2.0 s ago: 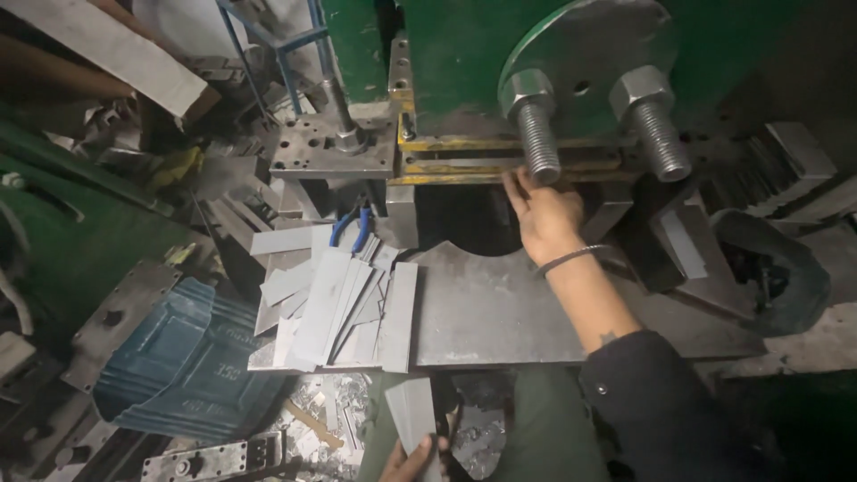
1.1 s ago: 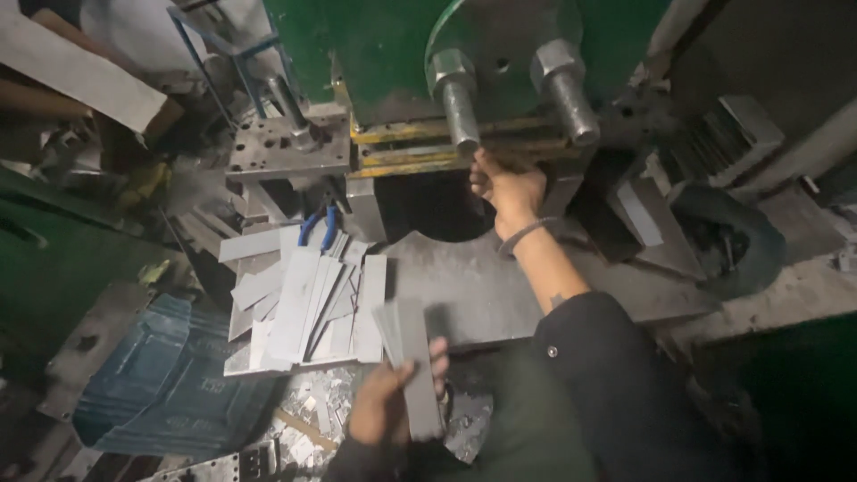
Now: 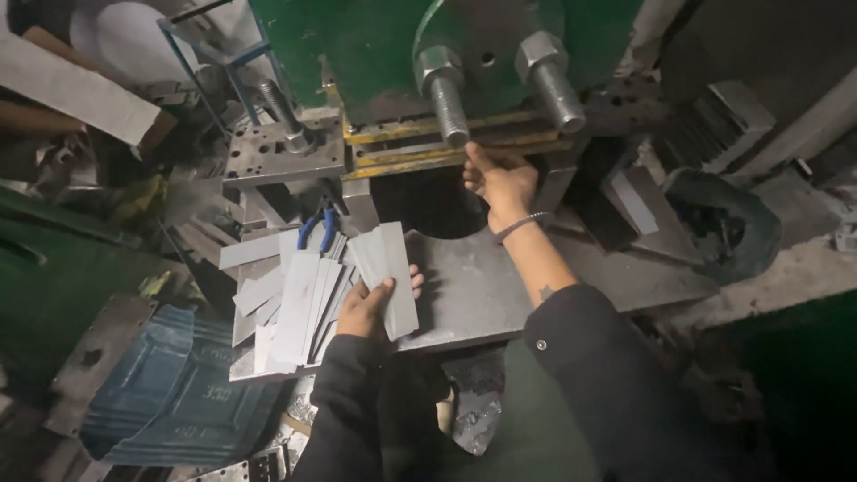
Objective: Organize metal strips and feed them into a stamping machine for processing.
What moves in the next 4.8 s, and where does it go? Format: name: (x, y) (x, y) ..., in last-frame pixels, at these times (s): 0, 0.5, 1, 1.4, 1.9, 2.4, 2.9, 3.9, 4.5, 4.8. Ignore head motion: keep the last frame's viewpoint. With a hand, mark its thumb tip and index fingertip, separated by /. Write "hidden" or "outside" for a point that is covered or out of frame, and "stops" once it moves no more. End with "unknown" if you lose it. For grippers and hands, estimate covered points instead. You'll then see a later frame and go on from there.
flat gray metal strip: hidden hidden hidden (450, 146) (463, 218) (476, 288) (469, 192) (450, 159) (446, 149) (451, 150)
left hand: (388, 281)/(387, 266) (396, 284)/(374, 272) (395, 284)/(379, 278) (388, 282)/(375, 274) (385, 285)/(372, 275) (388, 291)/(381, 280) (390, 290)/(386, 273) stops
right hand: (469, 146)/(480, 155) (469, 148)/(479, 157) (472, 147)/(482, 156) (475, 149)/(483, 154) (479, 154)/(483, 146) (465, 276)/(468, 288) (476, 193)/(482, 198) (460, 159)/(466, 155) (453, 157)/(461, 155) (464, 155)/(475, 155)

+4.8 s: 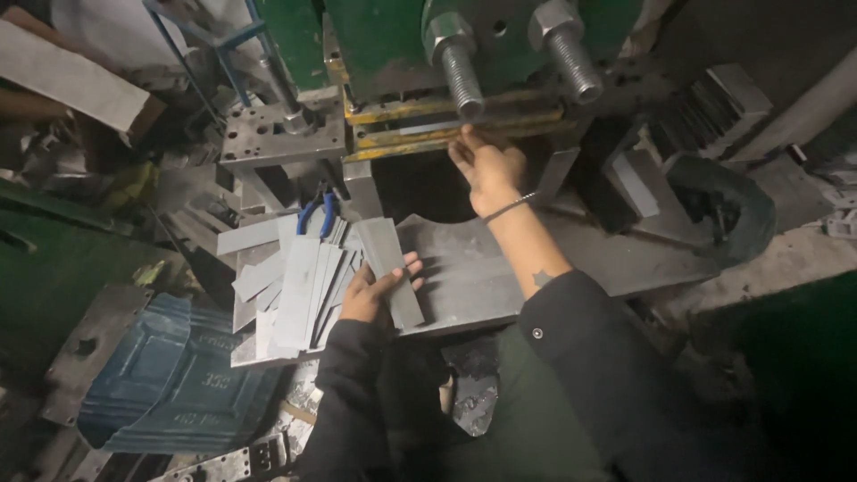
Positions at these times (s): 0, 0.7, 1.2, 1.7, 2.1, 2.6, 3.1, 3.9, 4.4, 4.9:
flat gray metal strip: (453, 125) (457, 126) (470, 193) (481, 256) (477, 271) (477, 271) (477, 271) (477, 271) (477, 271) hidden
flat gray metal strip: hidden hidden hidden hidden (418, 277) (453, 138) (446, 124) (462, 162) (474, 189) (481, 267)
left hand: (397, 272)/(388, 251) (396, 266)/(389, 252) (406, 263)/(389, 255) (396, 262)/(393, 252) (417, 271)/(396, 256) (394, 266)/(390, 257) (393, 267)/(390, 257) (383, 265)/(386, 251) (379, 268)/(385, 248) (392, 264)/(387, 253)
right hand: (465, 130)/(476, 130) (472, 127)/(485, 132) (482, 133)/(496, 127) (488, 258)/(496, 256) (420, 261)/(424, 261) (474, 144)/(480, 143) (463, 132)/(471, 131) (483, 139)/(495, 132) (483, 197)/(486, 196) (494, 267)/(494, 279)

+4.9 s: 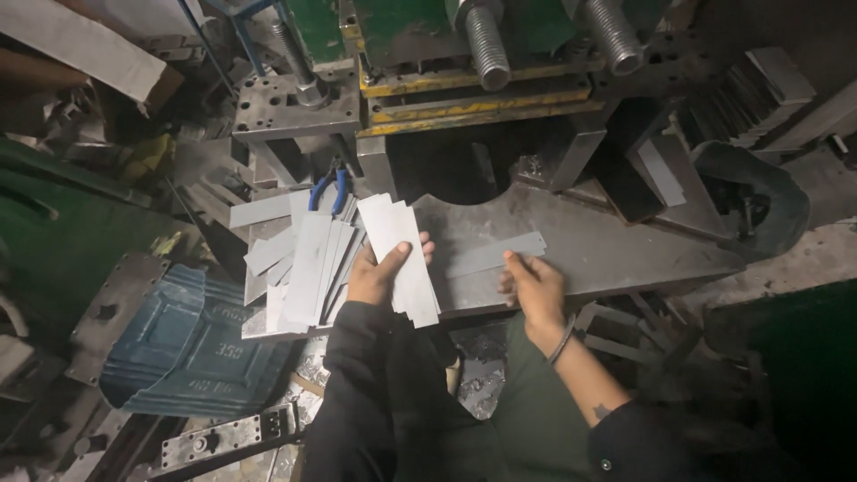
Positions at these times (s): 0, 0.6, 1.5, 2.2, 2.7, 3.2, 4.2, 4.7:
bunch of gray metal strips: (399, 258) (402, 262) (410, 262) (413, 261) (418, 273) (398, 264) (399, 258) (396, 266)
flat gray metal strip: hidden hidden hidden hidden hidden (436, 272) (473, 113) (470, 96)
left hand: (403, 247)/(399, 235) (420, 251)/(400, 237) (434, 255)/(411, 243) (437, 257)/(413, 247) (438, 271)/(412, 249) (425, 254)/(402, 246) (423, 235)/(411, 233) (418, 239)/(406, 238)

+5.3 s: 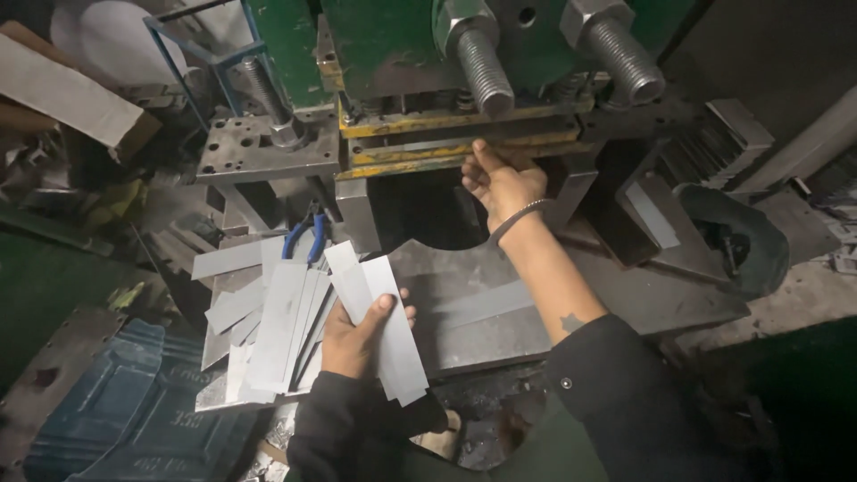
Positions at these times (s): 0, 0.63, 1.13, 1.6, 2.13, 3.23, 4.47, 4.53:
flat gray metal strip: (462, 142) (456, 142) (466, 158) (475, 174) (495, 306) (480, 309) stops
flat gray metal strip: hidden hidden hidden hidden (410, 302) (448, 150) (450, 144) (454, 143)
left hand: (394, 294)/(384, 291) (378, 290)/(374, 289) (379, 287)/(374, 285) (363, 282)/(372, 288) (396, 307)/(381, 289) (392, 302)/(381, 287) (380, 311)/(382, 273) (378, 311)/(380, 273)
right hand: (479, 140)/(487, 152) (477, 141)/(487, 153) (480, 138)/(489, 150) (488, 181)/(492, 184) (464, 292)/(469, 299) (464, 154)/(473, 155) (461, 143)/(471, 154) (467, 141)/(479, 153)

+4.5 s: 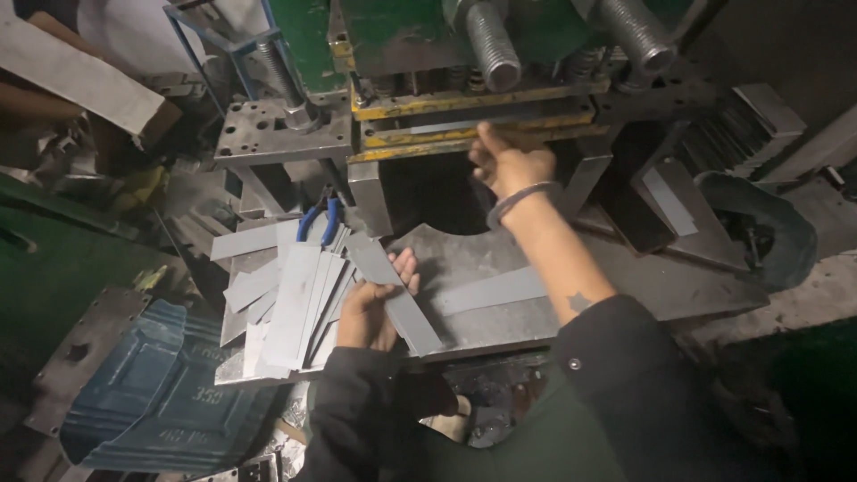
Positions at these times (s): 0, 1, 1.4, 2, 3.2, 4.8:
flat gray metal strip: (469, 125) (478, 123) (490, 188) (506, 278) (492, 287) (492, 287)
left hand: (391, 291)/(393, 255) (388, 293)/(393, 257) (391, 273)/(388, 255) (392, 270)/(384, 263) (392, 277)/(383, 274) (396, 276)/(384, 272)
right hand: (482, 122)/(493, 135) (491, 126)/(496, 136) (499, 127)/(506, 127) (503, 281)/(503, 284) unknown

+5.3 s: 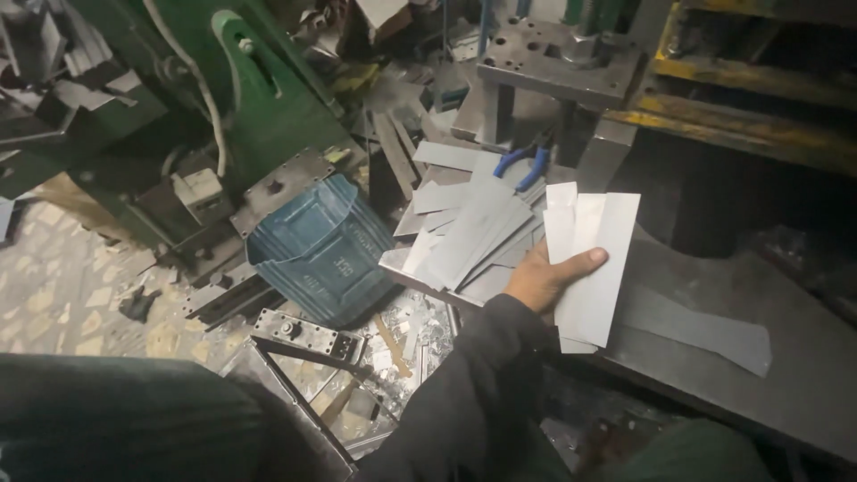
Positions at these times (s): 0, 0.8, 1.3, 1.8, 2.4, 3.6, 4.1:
flat gray metal strip: hidden (634, 273) (853, 146) (813, 107) (849, 120) (722, 335) (754, 328)
left hand: (612, 255)/(596, 235) (620, 259)/(597, 243) (610, 246)/(594, 231) (609, 244)/(597, 229) (591, 251)/(591, 223) (606, 247)/(595, 229) (609, 248)/(596, 244)

